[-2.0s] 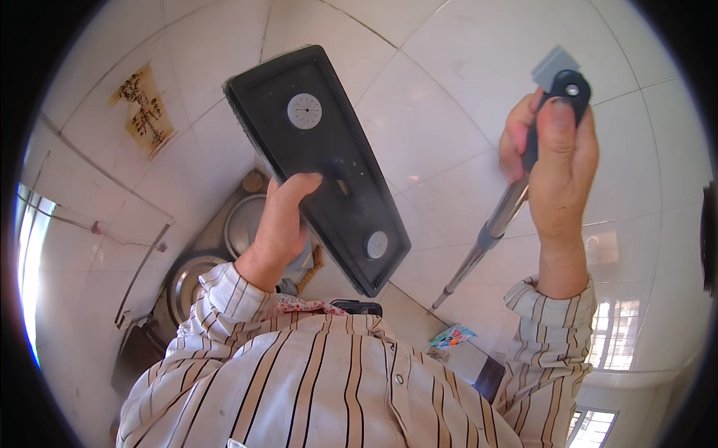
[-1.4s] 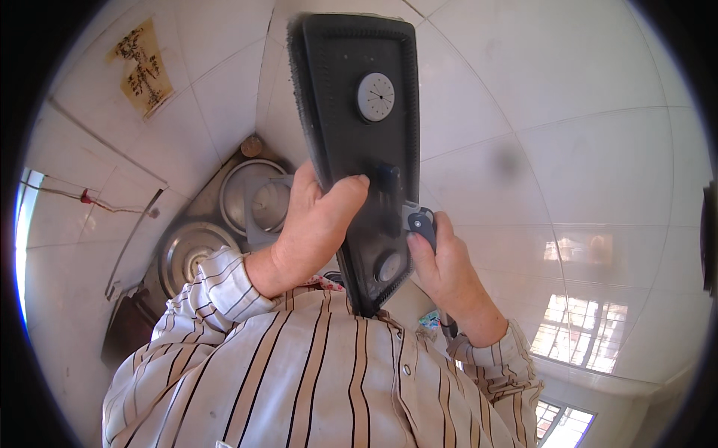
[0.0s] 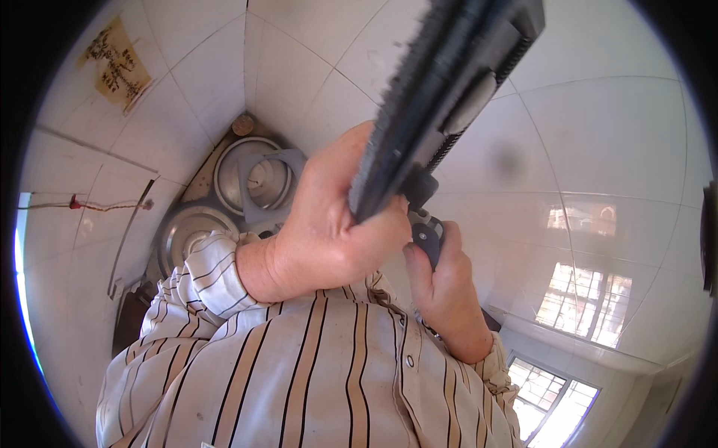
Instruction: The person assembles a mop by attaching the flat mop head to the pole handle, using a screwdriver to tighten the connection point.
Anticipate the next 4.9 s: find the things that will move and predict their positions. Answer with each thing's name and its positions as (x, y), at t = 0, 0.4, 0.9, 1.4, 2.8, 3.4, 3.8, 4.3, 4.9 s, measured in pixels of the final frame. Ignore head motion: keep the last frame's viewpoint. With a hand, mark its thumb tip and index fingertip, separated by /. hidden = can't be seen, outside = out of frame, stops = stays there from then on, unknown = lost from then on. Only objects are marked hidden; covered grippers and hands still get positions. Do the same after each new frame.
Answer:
dark gray flat mop head: (406, 157) (420, 175) (438, 173) (439, 165) (392, 230) (325, 287) (326, 294) (360, 308) (365, 351)
metal mop pole with gray connector: (427, 252) (436, 255) (456, 256) (463, 331) (432, 326) (341, 347) (338, 308) (339, 382) (350, 404)
left hand: (390, 205)/(410, 160) (402, 226)/(430, 176) (418, 238)/(440, 212) (441, 231)/(455, 204) (398, 217)/(402, 211) (331, 281)/(328, 275) (323, 286)/(327, 280) (363, 298)/(369, 297) (359, 284)/(356, 281)
right hand: (408, 245)/(431, 230) (415, 254)/(434, 237) (434, 253)/(458, 235) (436, 241)/(464, 223) (401, 245)/(410, 250) (332, 293)/(340, 297) (334, 306)/(341, 302) (350, 341)/(357, 341) (362, 375)/(362, 375)

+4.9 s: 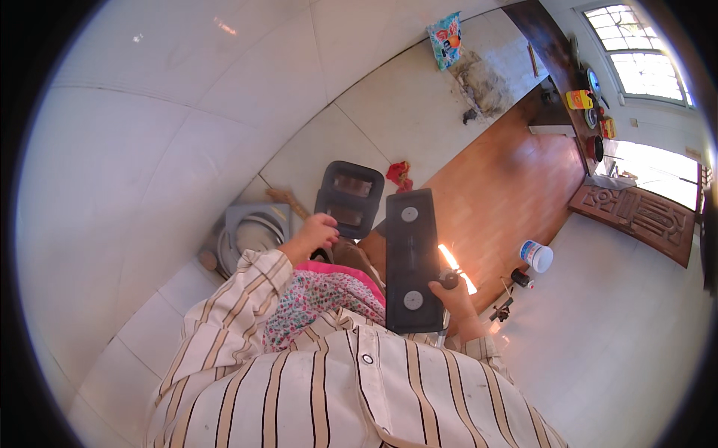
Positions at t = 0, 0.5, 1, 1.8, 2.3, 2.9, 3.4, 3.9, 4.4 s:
dark gray flat mop head: (412, 259) (434, 251) (426, 261) (425, 275) (420, 281) (391, 275) (393, 260) (399, 221) (398, 202)
metal mop pole with gray connector: (445, 319) (448, 328) (440, 313) (419, 341) (422, 357) (413, 315) (402, 343) (409, 292) (401, 280)
white mop bucket with dark gray lid: (349, 199) (349, 199) (342, 205) (339, 203) (356, 161) (379, 151) (417, 151) (480, 127) (484, 139)
left hand: (335, 230)/(337, 223) (323, 193)/(328, 187) (342, 213)/(346, 206) (344, 215)/(348, 202) (362, 175)/(366, 159) (387, 165)/(390, 148) (424, 171)/(428, 155) (484, 144)/(494, 135) (496, 154)/(514, 141)
right hand: (431, 283)/(435, 277) (449, 275)/(454, 275) (436, 283)/(440, 278) (434, 301)/(440, 300) (432, 310)/(438, 309) (410, 309)/(414, 305) (412, 300)/(415, 296) (423, 251)/(422, 248) (417, 233)/(417, 231)

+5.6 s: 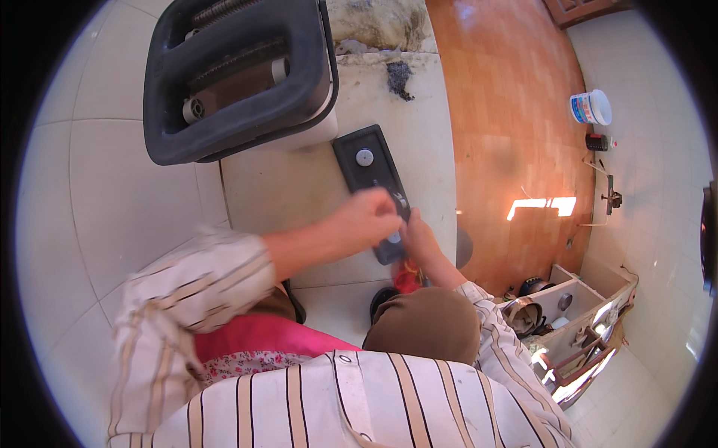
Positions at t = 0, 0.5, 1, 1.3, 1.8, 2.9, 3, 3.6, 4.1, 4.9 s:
metal mop pole with gray connector: (422, 274) (411, 274) (409, 269) (410, 274) (408, 261) (406, 253) (407, 252) (410, 250) (399, 261) (420, 247)
left hand: (400, 218)/(393, 216) (396, 208)/(390, 218) (395, 206)/(391, 216) (390, 199)/(390, 214) (389, 190)/(389, 205) (404, 197)/(405, 204) (403, 198)/(405, 205) (406, 206)/(410, 210) (403, 198)/(400, 204) (418, 206)/(416, 207)
right hand: (400, 220)/(410, 217) (397, 250)/(400, 248) (404, 269)/(402, 269) (405, 275)/(404, 276) (405, 259)/(405, 267) (394, 248)/(391, 248) (395, 247)/(393, 247) (383, 237)/(385, 245) (382, 256)/(386, 261) (404, 250)/(408, 258)

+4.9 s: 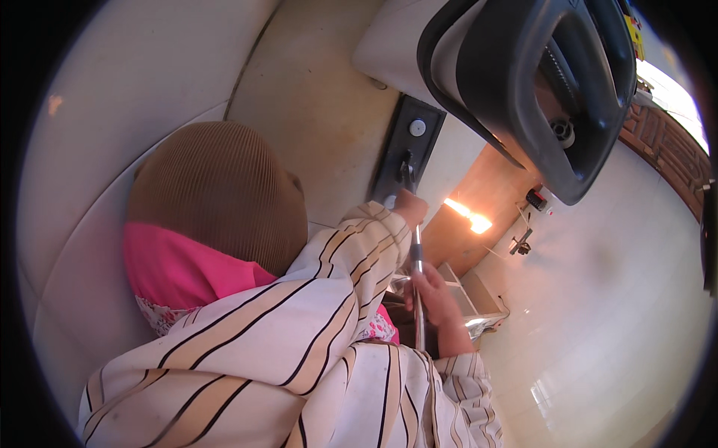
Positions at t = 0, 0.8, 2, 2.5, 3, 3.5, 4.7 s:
dark gray flat mop head: (404, 162) (404, 162) (422, 147) (417, 156) (382, 160) (378, 159) (375, 156)
metal mop pole with gray connector: (417, 254) (421, 247) (426, 227) (419, 225) (404, 203) (406, 217) (426, 235)
left hand: (422, 205)/(416, 201) (426, 196)/(421, 198) (424, 164)/(420, 158) (402, 167)/(416, 163) (356, 157)/(374, 152) (359, 165)/(377, 142) (367, 160)/(371, 150)
right hand: (419, 265)/(414, 270) (417, 301)/(422, 286) (421, 254)/(431, 257) (415, 247)/(422, 250) (423, 224)/(428, 224) (423, 241)/(429, 240) (430, 266)/(431, 269)

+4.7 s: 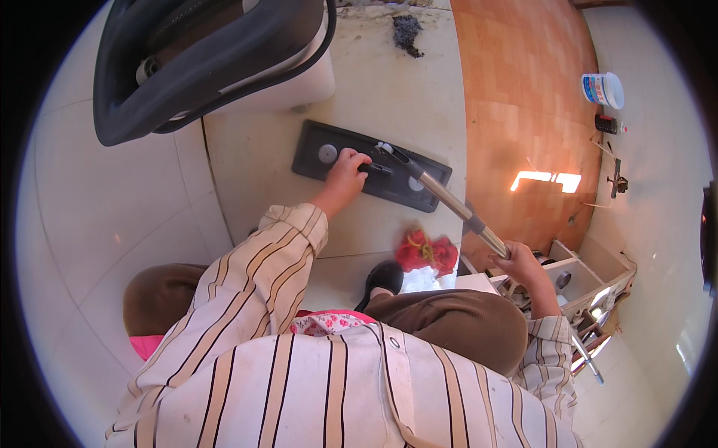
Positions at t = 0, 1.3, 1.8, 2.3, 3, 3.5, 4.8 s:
metal mop pole with gray connector: (475, 223) (511, 236) (586, 276) (623, 302) (599, 271) (582, 252) (538, 222)
left hand: (369, 175)/(368, 163) (436, 127)/(458, 113) (627, 105)/(639, 81) unknown
right hand: (494, 258)/(499, 260) (508, 284)/(516, 282) (552, 317)/(557, 310) (571, 303)/(577, 295) (530, 272)/(536, 261) (513, 255)/(519, 252) (508, 209)/(515, 211)

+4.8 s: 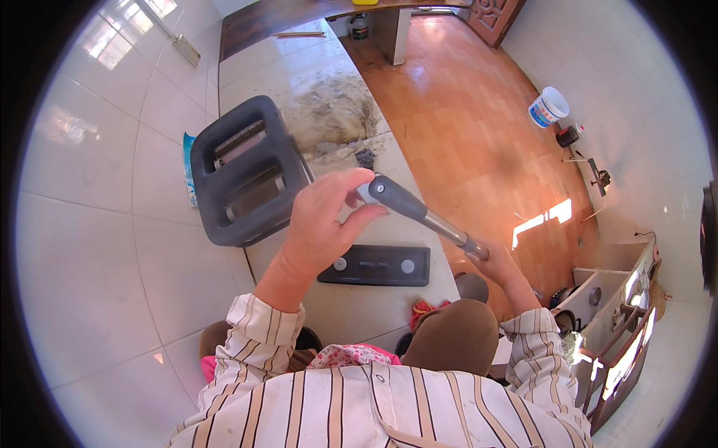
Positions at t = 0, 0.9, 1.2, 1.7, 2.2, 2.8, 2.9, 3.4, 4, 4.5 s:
metal mop pole with gray connector: (469, 244) (462, 258) (455, 259) (470, 238) (470, 245) (462, 248) (463, 246) (460, 245) (458, 279) (437, 282)
left hand: (378, 206)/(371, 178) (418, 268)/(429, 209) (417, 255)/(430, 193) (383, 185)/(418, 217) (362, 183)/(406, 208) (353, 119)/(390, 188) (342, 123)/(376, 185) (324, 138)/(361, 171) (387, 279)/(388, 267) (370, 279)/(374, 261)
right hand: (471, 254)/(478, 254) (452, 267)/(450, 261) (441, 263)/(441, 255) (468, 230)/(477, 234) (467, 237)/(473, 240) (458, 243)/(461, 245) (459, 239)/(464, 241) (466, 244)/(469, 243) (491, 290)/(498, 282) (477, 286)/(475, 282)

